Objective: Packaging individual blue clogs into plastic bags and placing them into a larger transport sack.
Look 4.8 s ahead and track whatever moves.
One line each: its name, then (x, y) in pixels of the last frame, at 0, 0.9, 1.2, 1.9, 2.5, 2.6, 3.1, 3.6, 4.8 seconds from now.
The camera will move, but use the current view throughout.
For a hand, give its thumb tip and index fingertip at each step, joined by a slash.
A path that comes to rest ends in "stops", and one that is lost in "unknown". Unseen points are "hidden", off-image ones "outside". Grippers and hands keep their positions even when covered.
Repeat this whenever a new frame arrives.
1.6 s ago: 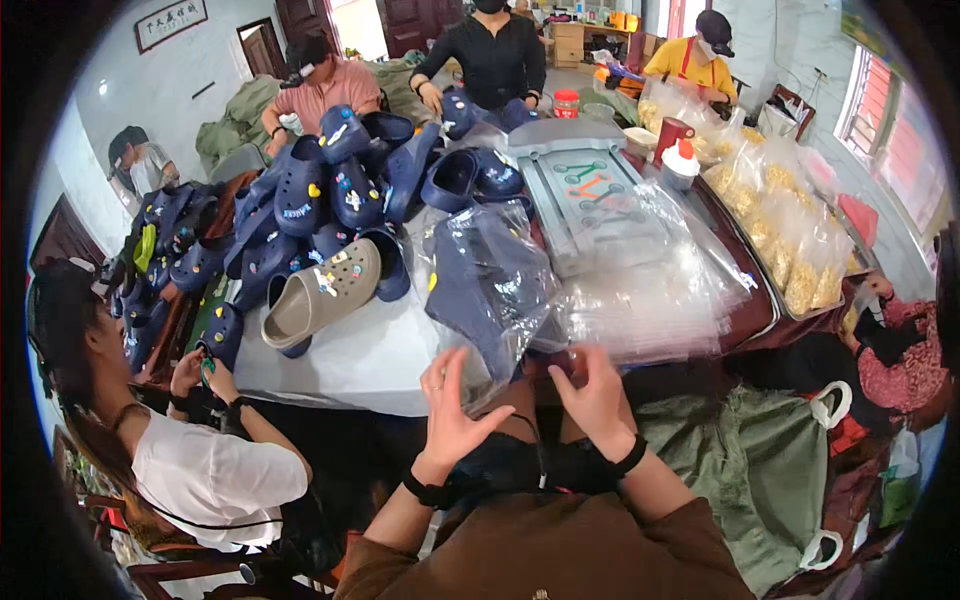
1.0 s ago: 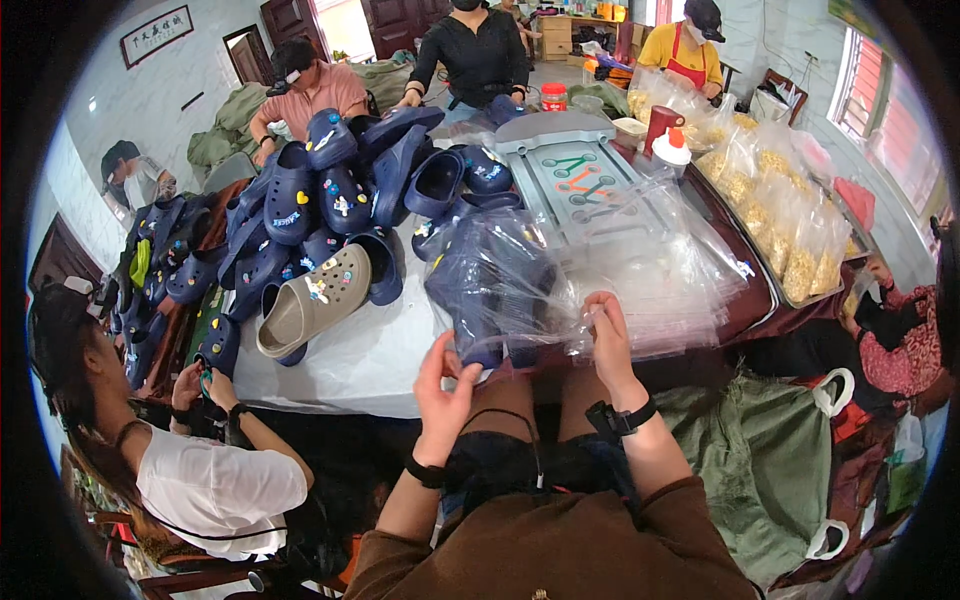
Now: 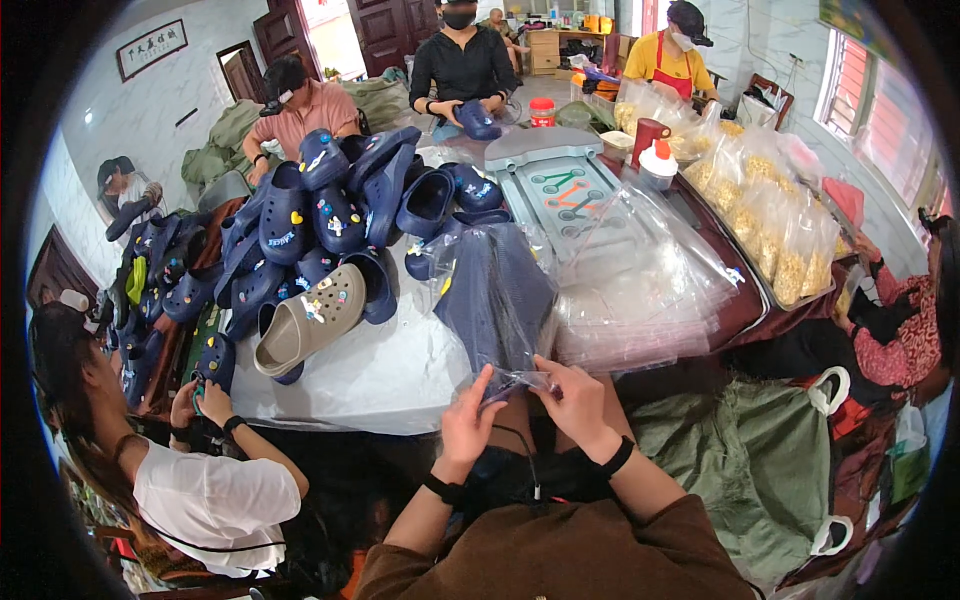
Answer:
bagged pair of navy clogs: (492, 300) (480, 308) (470, 298) (796, 408) (718, 537) (722, 534) hidden hidden hidden
left hand: (501, 404)/(484, 367) (523, 453)/(537, 410) (524, 469)/(533, 442) (475, 448)/(481, 428) (482, 453)/(488, 433) (485, 452)/(491, 431) (493, 452)/(498, 433) (498, 455)/(502, 433) (597, 365)/(601, 322)
right hand: (533, 398)/(540, 360) (502, 380)/(550, 303) (506, 372)/(535, 297) (820, 462)/(824, 424) (728, 521)/(733, 525) (726, 524)/(737, 506) (710, 503)/(723, 490) (637, 291)/(630, 266) (621, 299)/(626, 302)

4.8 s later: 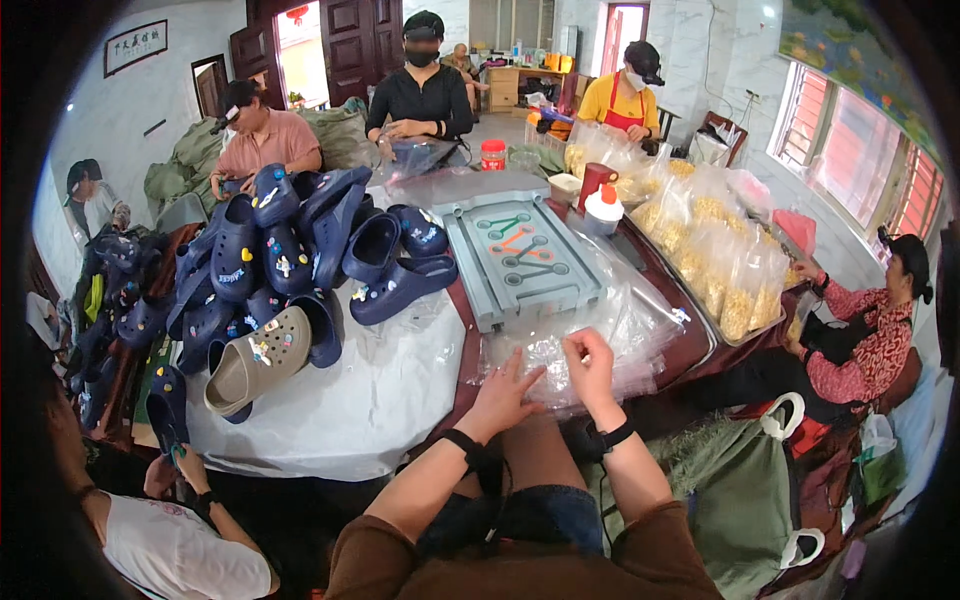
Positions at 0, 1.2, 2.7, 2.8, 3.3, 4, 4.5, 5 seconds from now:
navy blue clog with charms: (403, 288) (403, 288) (441, 287) (468, 309) (495, 438) (426, 355) (454, 345) (468, 353)
clear plastic bag: (552, 357) (358, 367) (395, 364) (392, 363) (401, 350) (402, 347) (420, 364) (433, 355)
left hand: (541, 408)/(543, 365) (411, 435)/(355, 383) (425, 443)/(424, 414) (423, 438)/(425, 409) (413, 401)/(420, 368) (460, 443)/(476, 406) (441, 441)/(446, 406) (404, 439)/(420, 405)
right hand: (562, 344)/(567, 347) (432, 457)/(433, 450) (473, 317)/(476, 300) (497, 345)/(495, 309) (527, 456)/(522, 438) (454, 403)/(456, 394) (455, 404)/(485, 364) (466, 421)/(486, 394)

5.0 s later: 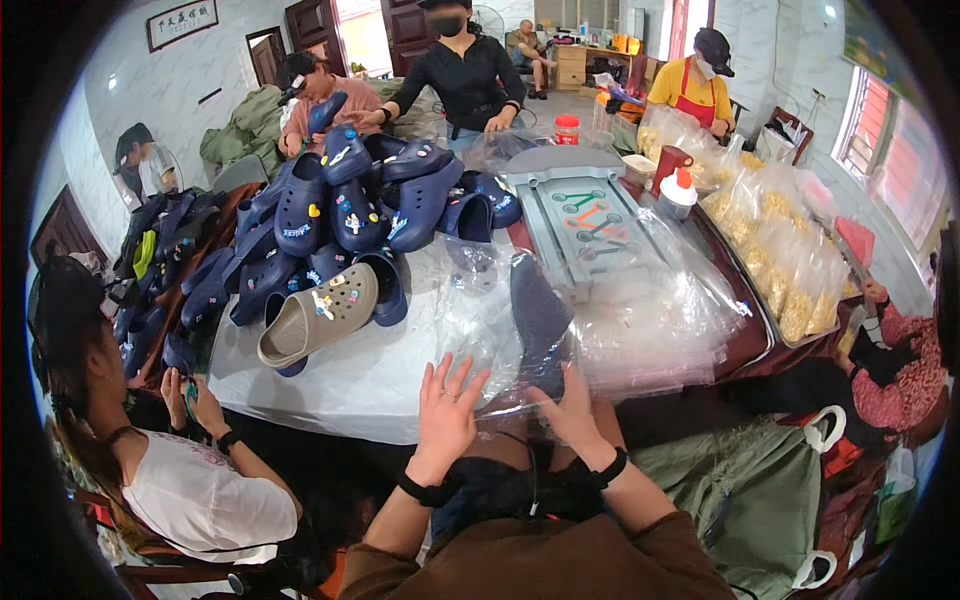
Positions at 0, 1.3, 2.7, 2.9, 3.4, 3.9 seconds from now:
navy blue clog with charms: (540, 322) (537, 313) (508, 292) (505, 290) (516, 283) (509, 298)
navy blue clog with charms: (468, 222) (436, 285) (417, 397) (441, 375) (467, 345) (459, 355)
clear plastic bag: (502, 322) (504, 321) (482, 283) (485, 279) (495, 280) (487, 293)
left hand: (464, 405)/(485, 372) (439, 353)/(429, 332) (412, 485)/(388, 467) (456, 467)/(433, 451) (484, 410)/(477, 404) (433, 334)/(431, 327)
right hand: (528, 392)/(551, 367) (530, 381)/(551, 359) (502, 333)/(514, 334) (498, 345)/(508, 343) (510, 354)/(532, 323) (475, 438)/(498, 372)

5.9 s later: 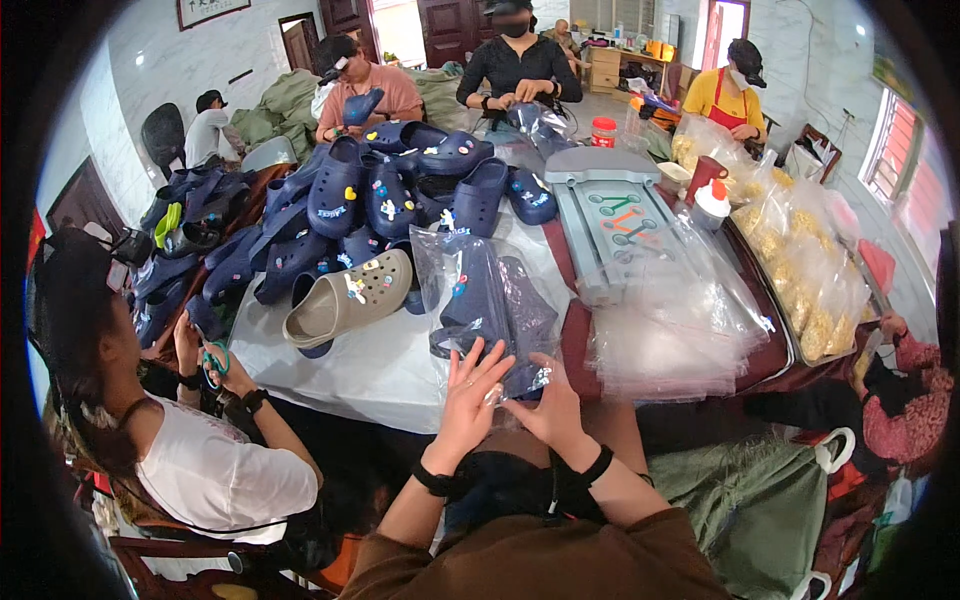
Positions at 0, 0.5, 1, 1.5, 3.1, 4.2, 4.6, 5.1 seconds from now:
navy blue clog with charms: (526, 318) (524, 335) (521, 317) (527, 311) (752, 508) hidden hidden hidden
navy blue clog with charms: (474, 312) (466, 329) (469, 318) (471, 315) (728, 507) hidden hidden hidden
clear plastic bag: (483, 312) (489, 333) (486, 319) (489, 319) (747, 514) hidden hidden hidden
left hand: (498, 385)/(513, 359) (492, 415)/(435, 356) (471, 398)/(466, 380) (449, 386)/(419, 366) (481, 421)/(494, 437) (514, 441)/(520, 443) (519, 440)/(522, 440) (520, 447)/(522, 446)
right hand: (508, 398)/(535, 353) (541, 453)/(555, 386) (518, 396)/(538, 391) (501, 388)/(570, 314) (752, 538)/(762, 517) (752, 471)/(766, 463) (679, 281)/(678, 269) (634, 292)/(634, 293)

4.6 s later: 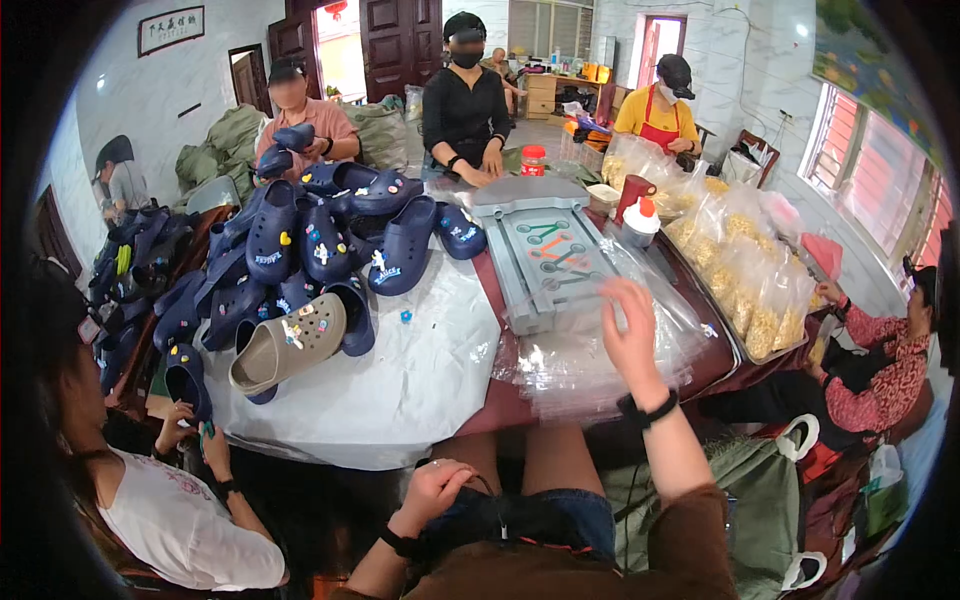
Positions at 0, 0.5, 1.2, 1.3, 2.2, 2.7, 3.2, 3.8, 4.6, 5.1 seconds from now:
clear plastic bag: hidden (606, 345) (611, 359) (613, 361) (634, 368) (622, 377) (543, 427) (420, 413) (433, 381) (428, 383)
left hand: (468, 472)/(471, 472) (470, 479)/(473, 478) (504, 466)/(503, 450) (538, 451)/(545, 422) (595, 366)/(612, 354) (578, 405)/(605, 389) (430, 389)/(439, 379) (369, 421)/(391, 423) (427, 444)/(453, 438) (413, 446)/(432, 431)
right hand: (608, 305)/(606, 294) (570, 318)/(570, 319) (600, 316)/(602, 314) (606, 321)/(607, 318) (589, 398)/(607, 375) (593, 400)/(606, 371) (595, 394)/(616, 360) (490, 419)/(509, 356) (489, 398)/(475, 379) (492, 388)/(485, 363)

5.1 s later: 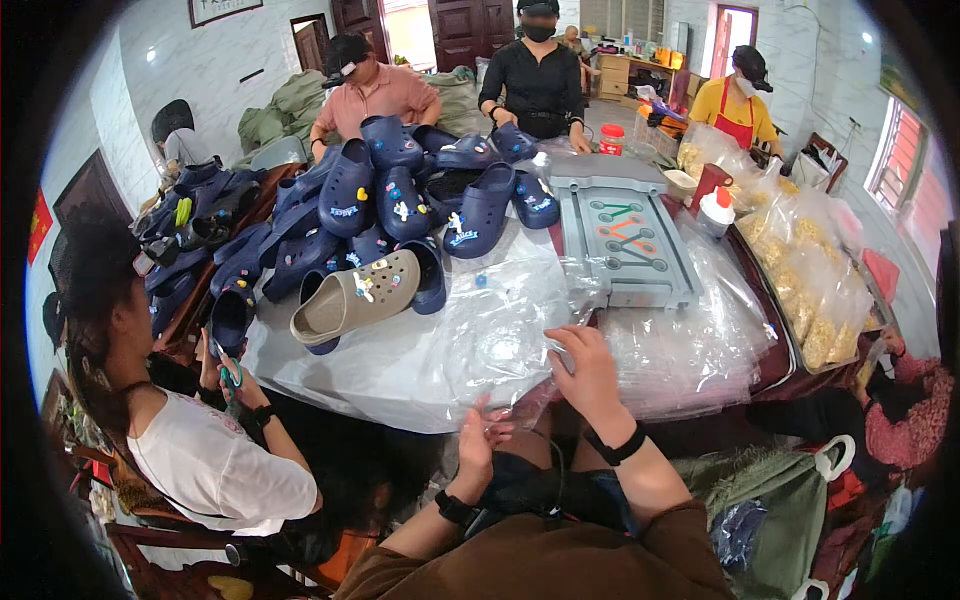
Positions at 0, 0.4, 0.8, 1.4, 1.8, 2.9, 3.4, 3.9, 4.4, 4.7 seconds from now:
clear plastic bag: (507, 342) (511, 330) (519, 316) (518, 329) (518, 320) (518, 320) (505, 321) (516, 313) (516, 320) (518, 321)
beige clog with charms: (357, 297) (357, 297) (357, 297) (357, 297) (357, 296) (571, 343) (573, 339) (575, 418) (592, 419) (604, 408)
left hand: (469, 410)/(489, 397) (522, 449)/(520, 443) (516, 401)/(503, 358) (508, 395)/(487, 350) (360, 321)/(331, 297) (552, 371)/(548, 372) (499, 376)/(493, 343) (489, 348)/(488, 350) (499, 350)/(496, 345) (501, 352)/(500, 347)
right hand: (558, 358)/(555, 331) (565, 362)/(546, 339) (536, 385)/(521, 360) (547, 407)/(558, 364) (537, 411)/(553, 362) (584, 391)/(607, 342) (587, 422)/(588, 391) (663, 471)/(660, 446) (647, 473)/(644, 453) (649, 461)/(646, 445)

